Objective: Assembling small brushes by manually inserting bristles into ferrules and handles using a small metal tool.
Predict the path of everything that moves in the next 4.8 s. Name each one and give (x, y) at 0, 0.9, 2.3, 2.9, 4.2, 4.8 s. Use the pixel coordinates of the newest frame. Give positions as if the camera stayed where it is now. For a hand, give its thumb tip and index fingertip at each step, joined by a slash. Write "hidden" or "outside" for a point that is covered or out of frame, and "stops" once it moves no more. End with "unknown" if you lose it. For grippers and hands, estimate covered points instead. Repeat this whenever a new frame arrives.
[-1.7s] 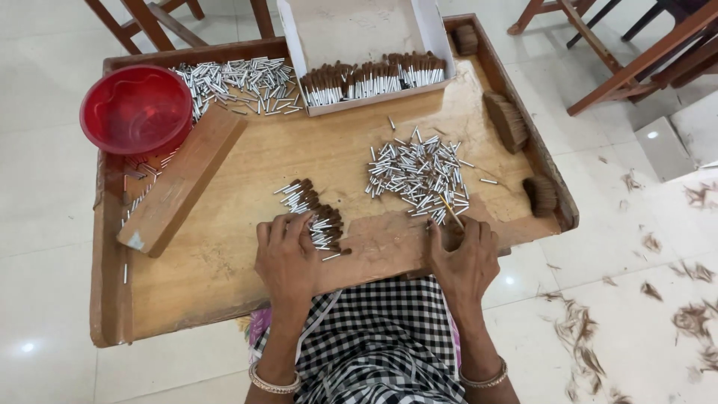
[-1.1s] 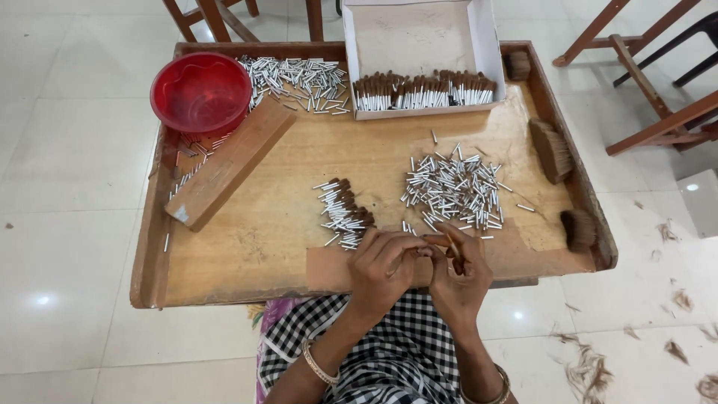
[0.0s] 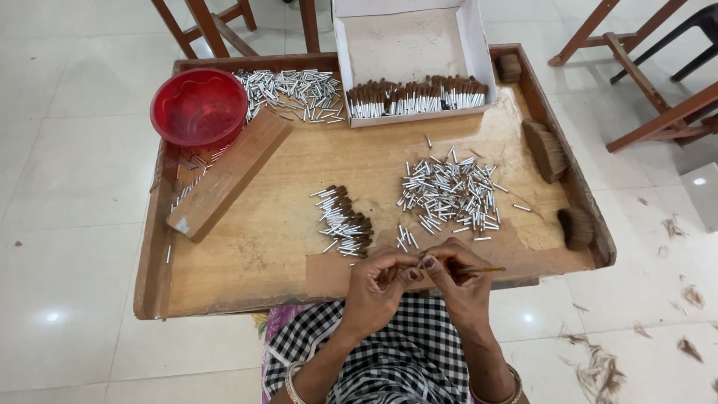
thin yellow-tipped tool: (477, 270) (405, 238) (465, 257) (407, 236) (423, 249) (443, 256)
silver ferrule with bristles: (418, 264) (363, 229) hidden hidden hidden hidden
silver ferrule with bristles: hidden hidden (412, 258) (352, 223) hidden hidden
silver ferrule with bristles: hidden hidden hidden hidden (385, 237) (401, 248)
left hand: (417, 272)/(422, 262) (357, 230)/(361, 215) (410, 268)/(415, 258) (338, 225)/(345, 213) (389, 242)/(393, 234) (407, 260)/(411, 261)
right hand: (426, 259)/(423, 254) (416, 248)/(414, 238) (422, 255)/(418, 253) (410, 243)/(412, 230) (428, 256)/(423, 252) (427, 253)/(416, 247)

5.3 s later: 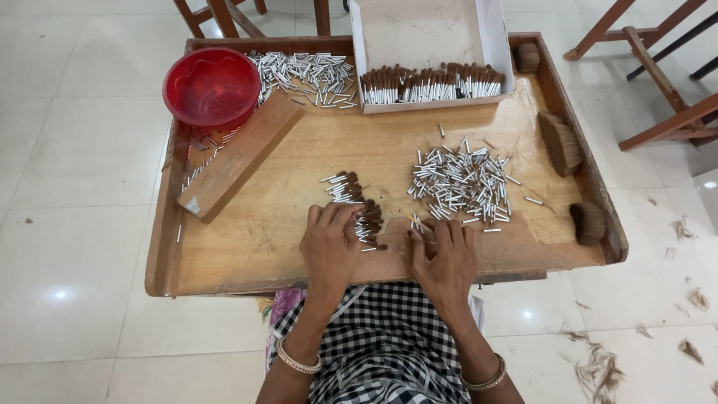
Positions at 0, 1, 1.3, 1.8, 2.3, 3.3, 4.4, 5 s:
thin yellow-tipped tool: (423, 226) (443, 232) (433, 244) (459, 241) (474, 259) (418, 227) hidden (441, 257)
silver ferrule with bristles: hidden (407, 234) (398, 229) (418, 242) (424, 255) (364, 207) hidden hidden
left hand: (352, 218)/(360, 208) (418, 237)/(419, 233) (409, 233)/(406, 230) (418, 249)/(420, 241) (420, 260)/(423, 255) (356, 213)/(362, 199) (411, 250)/(413, 241) (417, 256)/(421, 256)
right hand: (422, 239)/(424, 228) (440, 243)/(439, 231) (444, 248)/(441, 242) (439, 245)/(437, 238) (439, 247)/(430, 243) (430, 236)/(429, 226) (437, 249)/(434, 243) (418, 260)/(422, 250)

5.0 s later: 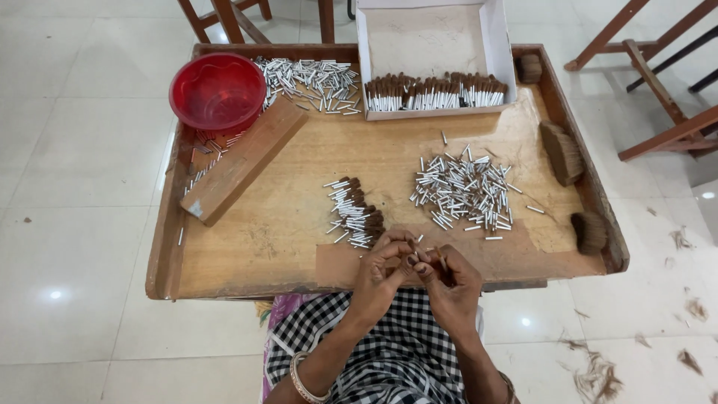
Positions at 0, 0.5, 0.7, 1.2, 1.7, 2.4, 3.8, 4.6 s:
thin yellow-tipped tool: (442, 260) (418, 224) (439, 237) (428, 255) (435, 260) (444, 267) (433, 248) (458, 250)
silver ferrule with bristles: hidden hidden (420, 247) (393, 241) (420, 251) (415, 251) hidden hidden
left hand: (418, 259)/(422, 259) (384, 238)/(390, 218) (406, 248)/(411, 241) (404, 244)/(400, 240) (417, 260)/(418, 250) (422, 264)/(423, 258) (411, 237)/(409, 235) (419, 254)/(424, 254)
right hand: (419, 263)/(423, 254) (423, 239)/(430, 235) (426, 248)/(424, 241) (447, 263)/(437, 253) (436, 255)/(435, 243) (421, 266)/(425, 251) (450, 258)/(442, 246) (446, 251)/(432, 235)

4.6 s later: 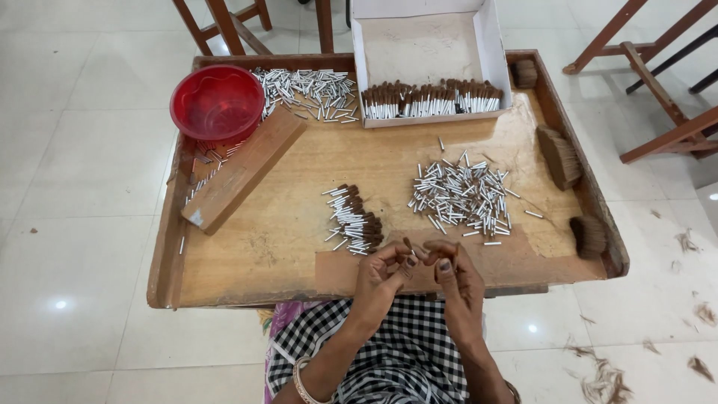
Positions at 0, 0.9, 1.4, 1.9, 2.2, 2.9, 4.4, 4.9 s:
thin yellow-tipped tool: (457, 256) (426, 237) (429, 252) (425, 247) (423, 245) (418, 239) hidden (470, 263)
silver ferrule with bristles: hidden hidden (398, 241) (425, 260) (419, 248) hidden hidden hidden
left hand: (418, 260)/(423, 259) (404, 255)/(413, 240) (408, 243)/(407, 241) (425, 270)/(428, 258) (422, 264)/(427, 260) (407, 249)/(413, 236) (413, 259)/(418, 252) (414, 265)/(420, 266)
right hand: (445, 257)/(431, 240) (436, 246)/(428, 237) (443, 260)/(438, 249) (433, 258)/(433, 255) (447, 257)/(438, 247) (436, 246)/(430, 234) (437, 259)/(434, 252) (449, 258)/(434, 244)

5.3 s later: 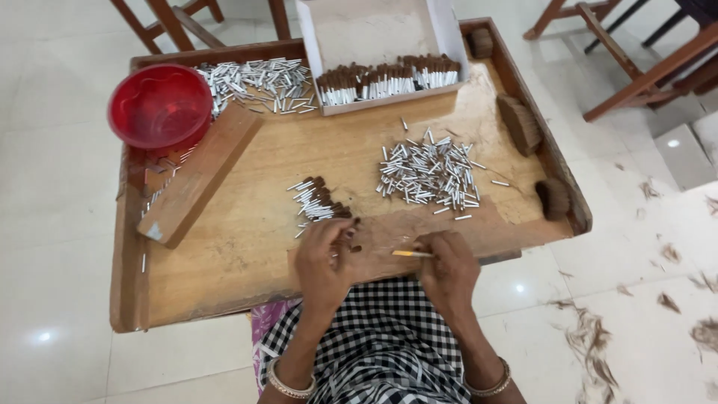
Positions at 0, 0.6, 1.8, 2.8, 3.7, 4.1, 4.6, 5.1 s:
thin yellow-tipped tool: (413, 254) (412, 239) hidden (410, 230) hidden hidden (410, 199) (407, 225)
silver ferrule with bristles: hidden (396, 246) (381, 242) hidden hidden hidden hidden hidden
silver ferrule with bristles: hidden hidden hidden (394, 246) (396, 249) (383, 242) (330, 222) hidden
left hand: (341, 240)/(348, 220) (391, 252)/(398, 238) (390, 257)/(394, 253) (391, 248)/(395, 237) (394, 258)/(396, 250) (392, 256)/(396, 254) (327, 228)/(333, 216) (385, 240)/(389, 231)
right hand: (421, 257)/(415, 248) (418, 246)/(414, 228) (411, 247)/(399, 237) (416, 242)/(414, 227) (402, 254)/(401, 236) (415, 250)/(405, 239) (406, 216)/(417, 208) (413, 240)/(411, 226)

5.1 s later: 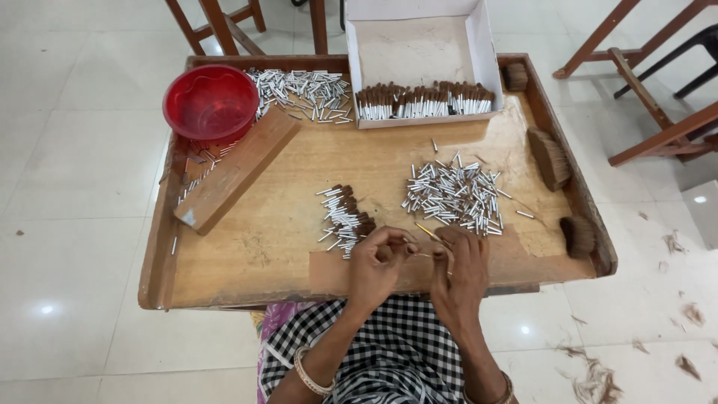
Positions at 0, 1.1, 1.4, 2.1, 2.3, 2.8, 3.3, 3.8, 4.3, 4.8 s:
thin yellow-tipped tool: (432, 235) (471, 269) (442, 271) (423, 225) (425, 254) (428, 254) (430, 262) (433, 270) (408, 223) (427, 252)
silver ferrule with bristles: (408, 245) (415, 264) (407, 254) hidden hidden hidden hidden hidden hidden hidden
silver ferrule with bristles: hidden hidden hidden hidden hidden (394, 243) (419, 253) (411, 254) (367, 236) hidden
left hand: (407, 247)/(412, 240) (412, 272)/(418, 262) (412, 265)/(418, 263) (391, 241)/(396, 228) (402, 248)/(416, 231) (404, 245)/(402, 240) (413, 260)/(414, 252) (414, 264)/(416, 259) (365, 233)/(366, 218) (395, 243)/(396, 241)
right hand: (437, 250)/(436, 236) (421, 260)/(419, 258) (426, 266)/(423, 255) (440, 235)/(429, 222) (444, 246)/(430, 231) (445, 260)/(438, 250) (425, 259)/(424, 241) (435, 269)/(424, 258) (427, 234)/(424, 224) (436, 261)/(439, 243)

